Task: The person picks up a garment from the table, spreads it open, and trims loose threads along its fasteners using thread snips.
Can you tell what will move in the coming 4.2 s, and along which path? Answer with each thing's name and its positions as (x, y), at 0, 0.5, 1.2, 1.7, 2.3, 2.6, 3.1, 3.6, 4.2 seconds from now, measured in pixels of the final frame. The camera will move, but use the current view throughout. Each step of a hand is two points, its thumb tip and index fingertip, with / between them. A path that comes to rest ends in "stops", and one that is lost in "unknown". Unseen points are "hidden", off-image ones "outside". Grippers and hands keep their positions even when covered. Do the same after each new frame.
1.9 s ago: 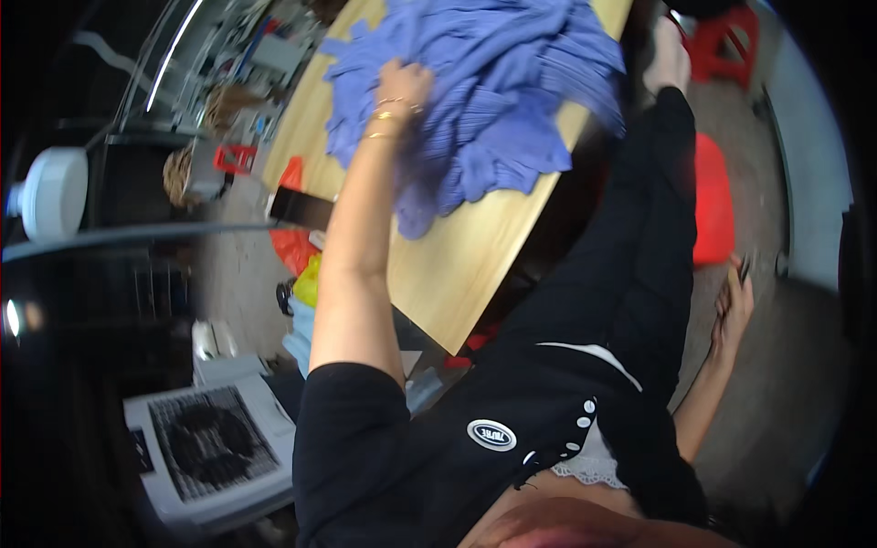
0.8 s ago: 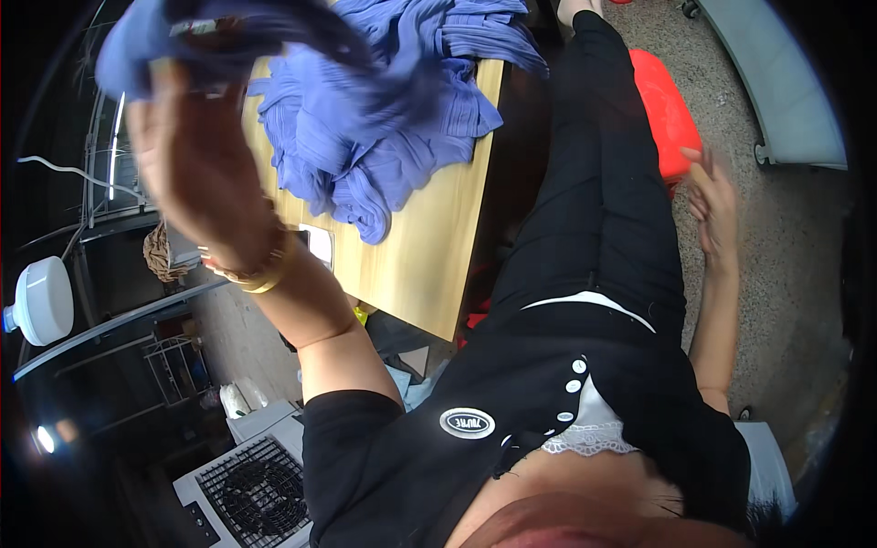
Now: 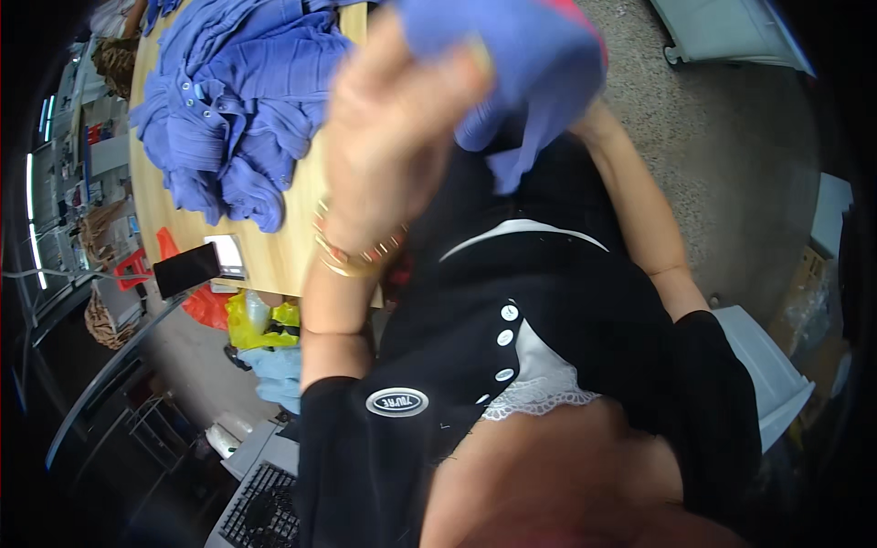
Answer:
purple pleated garment: (528, 68) (598, 52) (606, 38) (558, 86) (553, 46) outside outside outside (666, 0)
thread snips: hidden hidden hidden hidden (637, 71) (694, 62) hidden hidden hidden
left hand: (465, 79)/(482, 9) outside outside (354, 23)/(354, 9) (492, 33)/(491, 22) outside outside outside outside
right hand: (520, 60)/(495, 43) (696, 65)/(676, 76) unknown

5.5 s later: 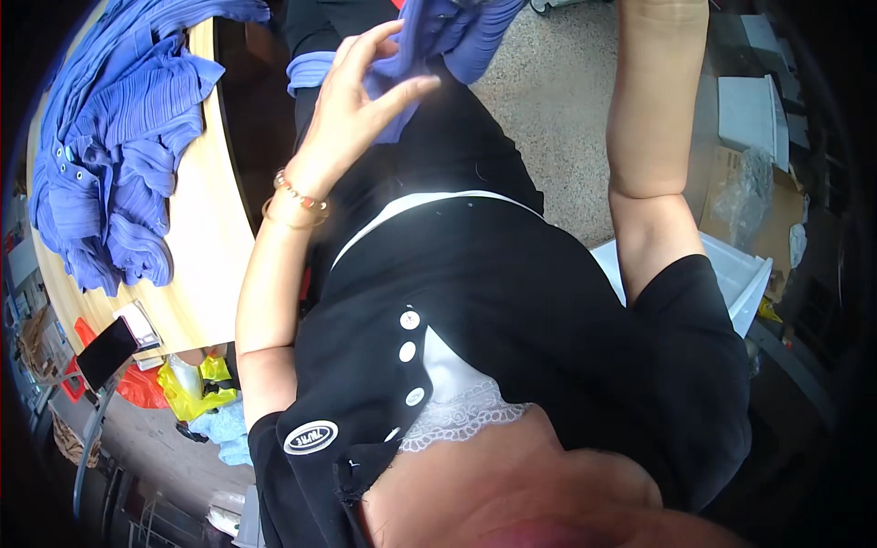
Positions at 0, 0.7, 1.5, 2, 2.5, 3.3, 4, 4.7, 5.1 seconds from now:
purple pleated garment: (445, 38) (372, 130) (382, 127) (366, 141) (361, 145) (365, 133) (371, 91) hidden hidden
thread snips: hidden hidden hidden (389, 84) (374, 97) hidden hidden hidden (526, 52)
left hand: (426, 89)/(401, 29) (316, 115)/(324, 109) (357, 112)/(359, 100) (335, 101)/(336, 95) (335, 100)/(337, 94) (303, 82)/(308, 89) (354, 42)/outside unknown

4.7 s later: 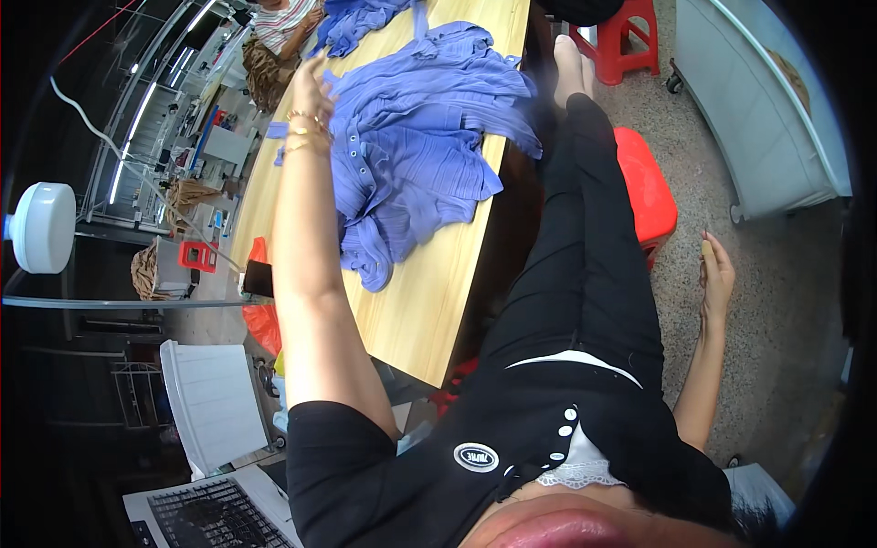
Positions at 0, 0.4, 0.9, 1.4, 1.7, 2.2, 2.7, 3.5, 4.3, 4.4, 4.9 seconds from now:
purple pleated garment: (404, 164) (404, 164) (389, 185) (488, 183) (528, 246) (470, 240) (491, 240) (482, 246) (465, 204) (471, 209) (475, 248)
thread snips: hidden (701, 267) (705, 250) (654, 237) (598, 227) (563, 193) (568, 200) (529, 228) (558, 203) (557, 205) (527, 224)
left hand: (321, 50)/(316, 60) (347, 123)/(324, 122) (339, 156)/(333, 157) (503, 153)/(512, 149) (516, 204)/(526, 181) (321, 242)/(324, 232) (451, 225)/(435, 212) (459, 234)/(442, 236) (476, 233)/(472, 235) (496, 240)/(490, 241) (484, 252)/(485, 250)
right hand: (706, 245)/(705, 233) (700, 239)/(699, 228) (703, 224)/(702, 211) (603, 218)/(602, 163) (559, 243)/(549, 185) (548, 198)/(531, 195) (558, 202)/(544, 213) (521, 236)/(507, 242) (547, 214)/(534, 217) (544, 216)/(530, 218) (506, 243)/(505, 246)

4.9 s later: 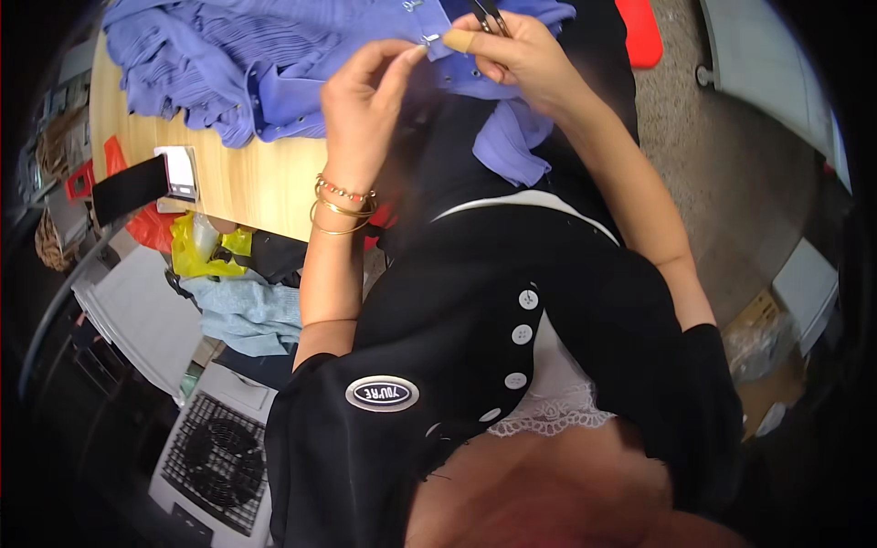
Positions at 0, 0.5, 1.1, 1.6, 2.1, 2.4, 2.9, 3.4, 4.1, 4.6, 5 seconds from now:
purple pleated garment: (397, 48) (428, 69) (420, 71) (416, 70) (409, 72) (412, 53) (417, 53) (417, 54) (421, 51) (416, 58) (409, 55)
thread snips: (489, 16) (506, 35) (451, 27) (442, 34) (437, 43) (469, 33) outside outside outside outside (425, 7)
left hand: (413, 54)/(414, 50) (406, 46)/(407, 35) (398, 41)/(399, 33) (392, 39)/(393, 34) (385, 37)/(389, 36) (373, 21)/(370, 14) (391, 18)/(382, 7) (407, 10)/(393, 3) (405, 10)/(400, 10) (387, 7)/(391, 4) (392, 4)/(394, 2)
right hand: (452, 41)/(448, 45) (461, 38)/(464, 44) (452, 38)/(445, 10) (446, 44)/(441, 20) (440, 45)/(434, 25) (447, 42)/(450, 25) (418, 12)/(414, 16) (424, 2)/(424, 18) outside/(449, 15) (441, 2)/outside (429, 12)/outside

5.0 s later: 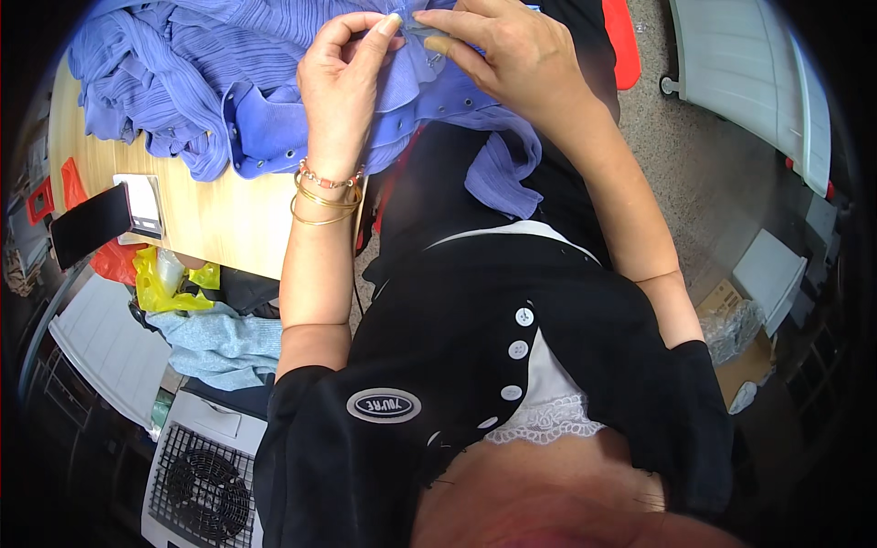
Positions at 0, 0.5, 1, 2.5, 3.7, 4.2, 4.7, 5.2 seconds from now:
purple pleated garment: (404, 82) (411, 76) (411, 67) (660, 109) (570, 173) (571, 176) (572, 171) (567, 160)
thread snips: (433, 33) (444, 26) (454, 7) hidden hidden hidden hidden (641, 135)
left hand: (392, 23)/(391, 20) (379, 21)/(382, 17) (348, 22)/(350, 17) unknown
right hand: (437, 38)/(435, 13) (442, 35)/(440, 10) (452, 14)/outside (747, 87)/(726, 69) (650, 136)/(647, 145) (632, 126)/(625, 128) (635, 117)/(626, 116) (649, 130)/(654, 110)

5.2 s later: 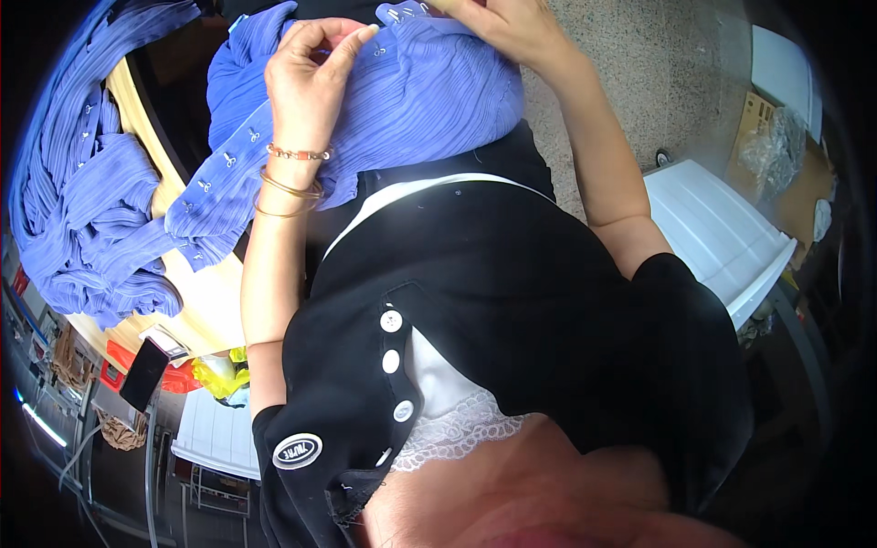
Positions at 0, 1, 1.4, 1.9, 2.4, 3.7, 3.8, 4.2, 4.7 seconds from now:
purple pleated garment: (384, 103) (382, 98) (394, 108) (405, 110) (412, 109) (404, 108) (401, 106) (395, 114) (317, 111)
thread snips: (436, 7) (431, 4) (460, 18) (464, 26) (466, 24) (431, 32) (426, 30) (415, 35) (421, 38)
left hand: (370, 35)/(361, 30) (361, 6)/(356, 2) (397, 51)/(388, 35) (406, 49)/(402, 39) (418, 47)/(408, 34) (393, 37)/(384, 33) (394, 35)/(384, 33) (391, 37)/(380, 37) (400, 45)/(390, 44)
right hand: outside (429, 13)/outside (445, 26)/(437, 0) (447, 33)/(441, 7) (450, 32)/(444, 7) (439, 42)/(434, 20) (437, 41)/(434, 20) (424, 48)/(420, 24) (432, 51)/(427, 30)

